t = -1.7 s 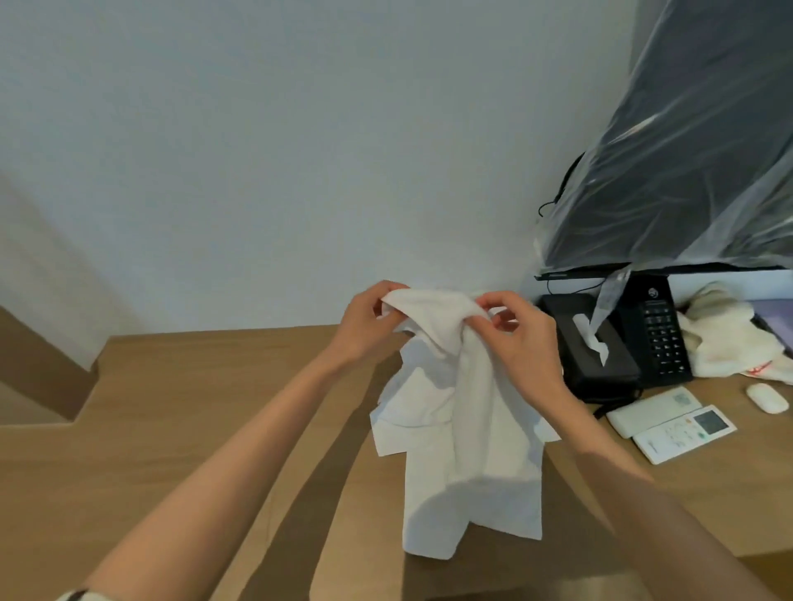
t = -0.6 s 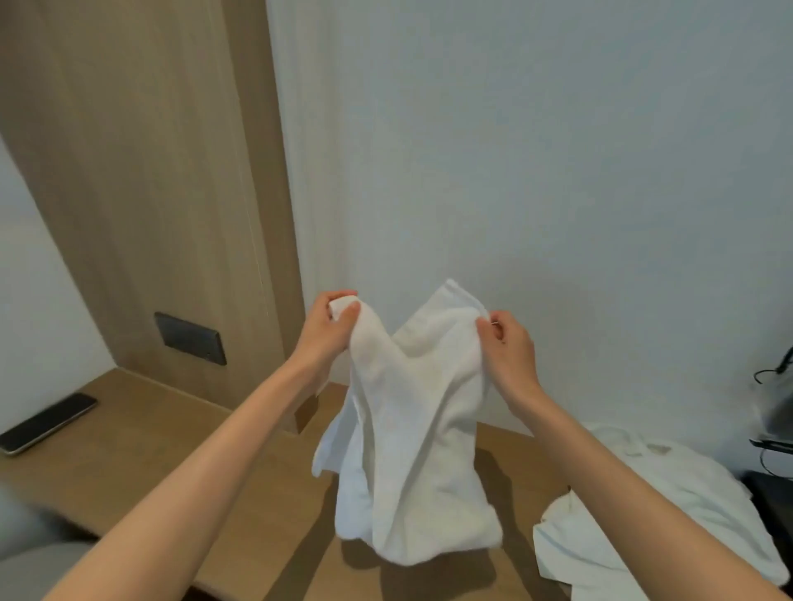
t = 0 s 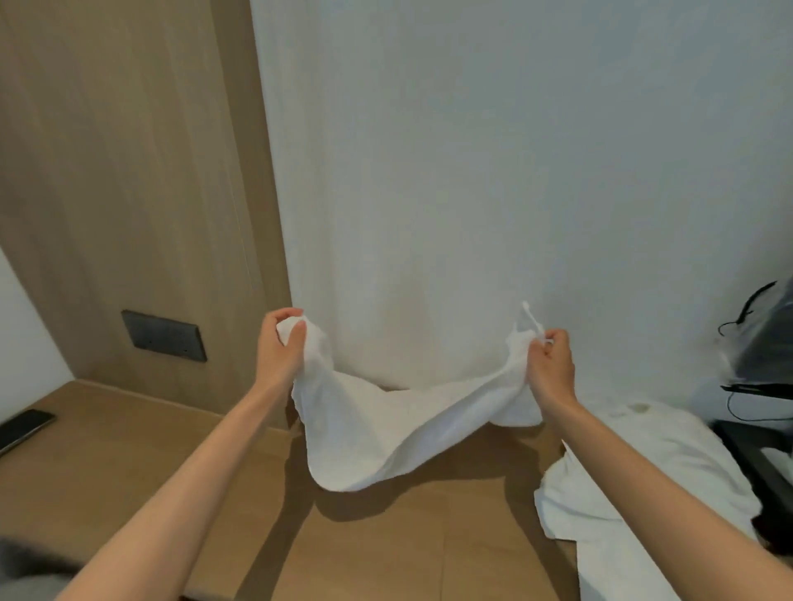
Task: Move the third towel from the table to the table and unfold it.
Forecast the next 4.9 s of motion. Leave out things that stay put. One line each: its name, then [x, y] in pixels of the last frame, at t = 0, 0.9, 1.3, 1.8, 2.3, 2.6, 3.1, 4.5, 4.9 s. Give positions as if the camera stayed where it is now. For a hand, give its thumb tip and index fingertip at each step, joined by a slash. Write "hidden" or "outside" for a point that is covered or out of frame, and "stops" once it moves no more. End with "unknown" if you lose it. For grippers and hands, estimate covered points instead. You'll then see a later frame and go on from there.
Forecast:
white hand towel: [409, 421] [430, 518] [448, 560] outside outside outside outside outside outside
left hand: [300, 322]/[297, 311] [352, 502]/[334, 474] [325, 494]/[303, 471] [406, 568]/[410, 567] [414, 555]/[428, 572] [414, 552]/[424, 560] [397, 505]/[393, 544] [219, 534]/[260, 546] [294, 473]/[294, 467]
right hand: [540, 341]/[536, 338] [494, 504]/[504, 479] [519, 504]/[523, 493] [452, 560]/[457, 563] [436, 579]/[431, 560] [438, 588]/[420, 573] [480, 567]/[451, 527] [581, 550]/[582, 515] [544, 504]/[536, 472]

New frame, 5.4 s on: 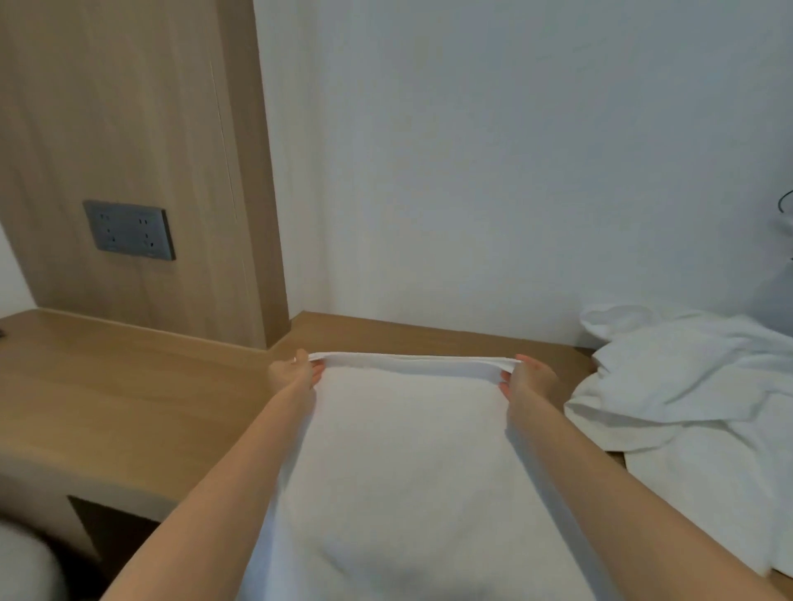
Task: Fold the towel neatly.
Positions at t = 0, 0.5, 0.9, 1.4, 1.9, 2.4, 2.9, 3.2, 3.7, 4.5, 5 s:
white hand towel: [415, 483] [411, 469] [412, 469] [416, 490] [428, 498] [422, 487] [419, 429] [422, 421] [417, 425] [441, 431] [447, 433]
left hand: [302, 355]/[309, 366] [401, 380]/[397, 359] [338, 371]/[320, 353] [400, 418]/[388, 388] [343, 427]/[328, 398] [384, 412]/[364, 381] [385, 360]/[375, 342] [394, 385]/[379, 364] [337, 396]/[335, 406] [332, 409]/[344, 398] [269, 443]/[246, 471]
right hand: [520, 375]/[514, 357] [420, 383]/[415, 362] [475, 375]/[485, 358] [422, 415]/[417, 388] [527, 427]/[527, 399] [435, 416]/[444, 388] [442, 367]/[447, 353] [452, 384]/[437, 377] [454, 406]/[455, 385] [366, 429]/[380, 438] [396, 432]/[399, 417]

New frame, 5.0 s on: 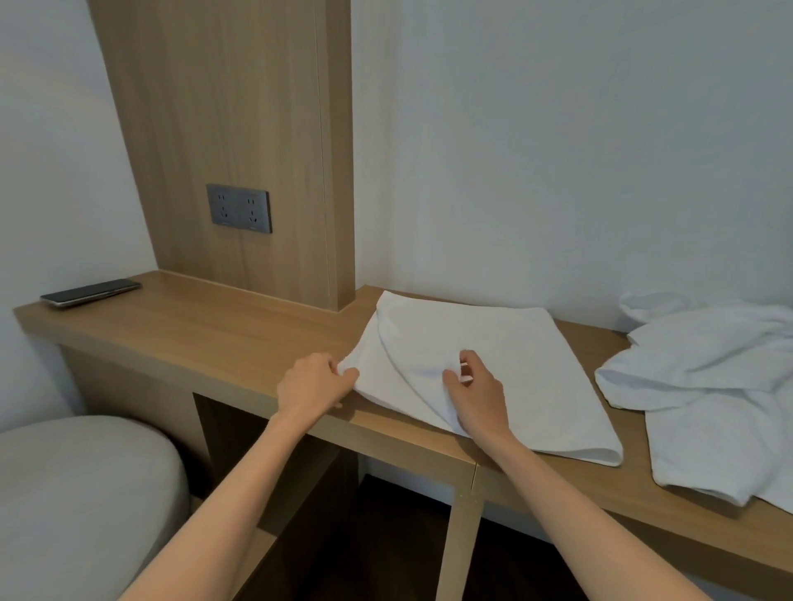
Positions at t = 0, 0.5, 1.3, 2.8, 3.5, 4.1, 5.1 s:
white hand towel: [489, 372] [468, 366] [467, 374] [460, 393] [456, 388] [460, 399] [464, 396]
left hand: [351, 367]/[334, 383] [336, 334]/[342, 333] [388, 369]/[383, 349] [455, 332]/[448, 313] [431, 317]/[417, 304] [444, 339]/[429, 320] [384, 380]/[381, 359]
right hand: [448, 368]/[450, 359] [441, 361]/[431, 365] [543, 393]/[550, 373] [483, 337]/[481, 313] [477, 320]/[482, 310] [459, 334]/[464, 321] [524, 394]/[532, 371]

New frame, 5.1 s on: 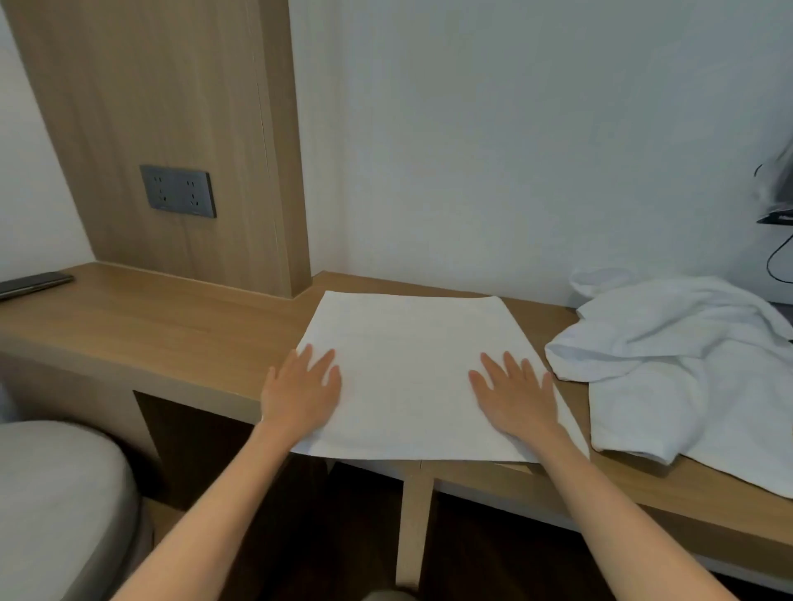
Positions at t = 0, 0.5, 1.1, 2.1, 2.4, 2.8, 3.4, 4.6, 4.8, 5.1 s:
white hand towel: [415, 378] [413, 377] [411, 383] [408, 410] [409, 414] [412, 393] [403, 290] [414, 379] [408, 378] [409, 372]
left hand: [333, 366]/[331, 345] [306, 345]/[302, 356] [308, 334]/[295, 356] [271, 355]/[256, 364] [289, 370]/[267, 327] [283, 326]/[276, 303] [253, 206]/[249, 206] [313, 315]/[295, 318] [308, 320]/[285, 325] [305, 347]/[291, 364]
right hand: [473, 372]/[483, 349] [506, 354]/[508, 336] [524, 343]/[539, 350] [526, 368]/[516, 347] [511, 374]/[517, 353] [527, 311]/[530, 293] [576, 232]/[578, 229] [512, 321]/[509, 327] [511, 330]/[512, 320] [518, 358]/[527, 369]

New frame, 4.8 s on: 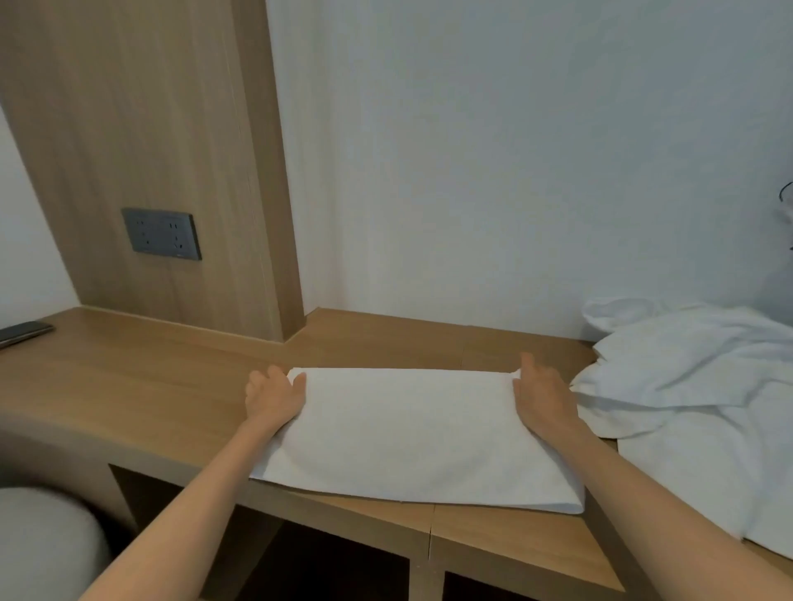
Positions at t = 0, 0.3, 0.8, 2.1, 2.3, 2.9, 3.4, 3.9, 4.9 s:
white hand towel: [411, 434] [412, 431] [419, 418] stops
left hand: [299, 372]/[275, 376] [295, 405]/[280, 424] [286, 372]/[283, 378] [451, 420]/[426, 351] [449, 426]/[434, 362] [446, 425]/[431, 380] [445, 426]/[431, 381] [440, 392]/[432, 363] [357, 382]/[323, 359]
right hand: [524, 375]/[525, 362] [534, 410]/[546, 423] [556, 387]/[553, 393] [513, 356]/[526, 373] [516, 360]/[518, 363] [511, 376]/[546, 349] [530, 395]/[562, 387] [480, 389]/[476, 370] [407, 386]/[406, 365]

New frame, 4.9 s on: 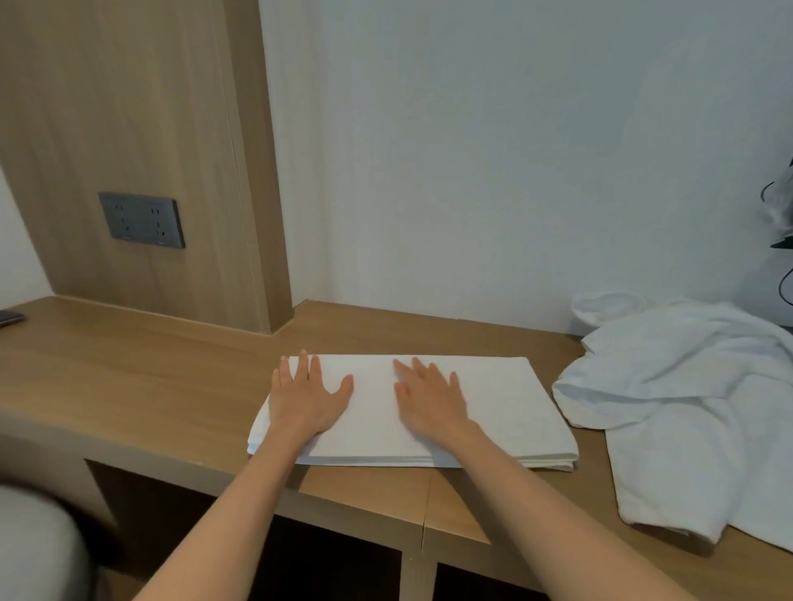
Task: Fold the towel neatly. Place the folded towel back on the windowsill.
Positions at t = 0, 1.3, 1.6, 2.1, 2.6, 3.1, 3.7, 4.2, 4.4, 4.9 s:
white hand towel: [411, 410] [407, 413] [394, 387] [356, 308] [287, 271] [151, 328] outside hidden hidden hidden
left hand: [348, 375]/[312, 352] [301, 372]/[274, 370] [290, 342]/[269, 341] [255, 268]/[234, 269] [135, 235]/[99, 241] outside unknown
right hand: [399, 379]/[397, 358] [517, 378]/[533, 387] [498, 345]/[513, 351] [452, 266]/[466, 274] [407, 223]/[422, 233] [281, 253]/[300, 261] outside outside unknown

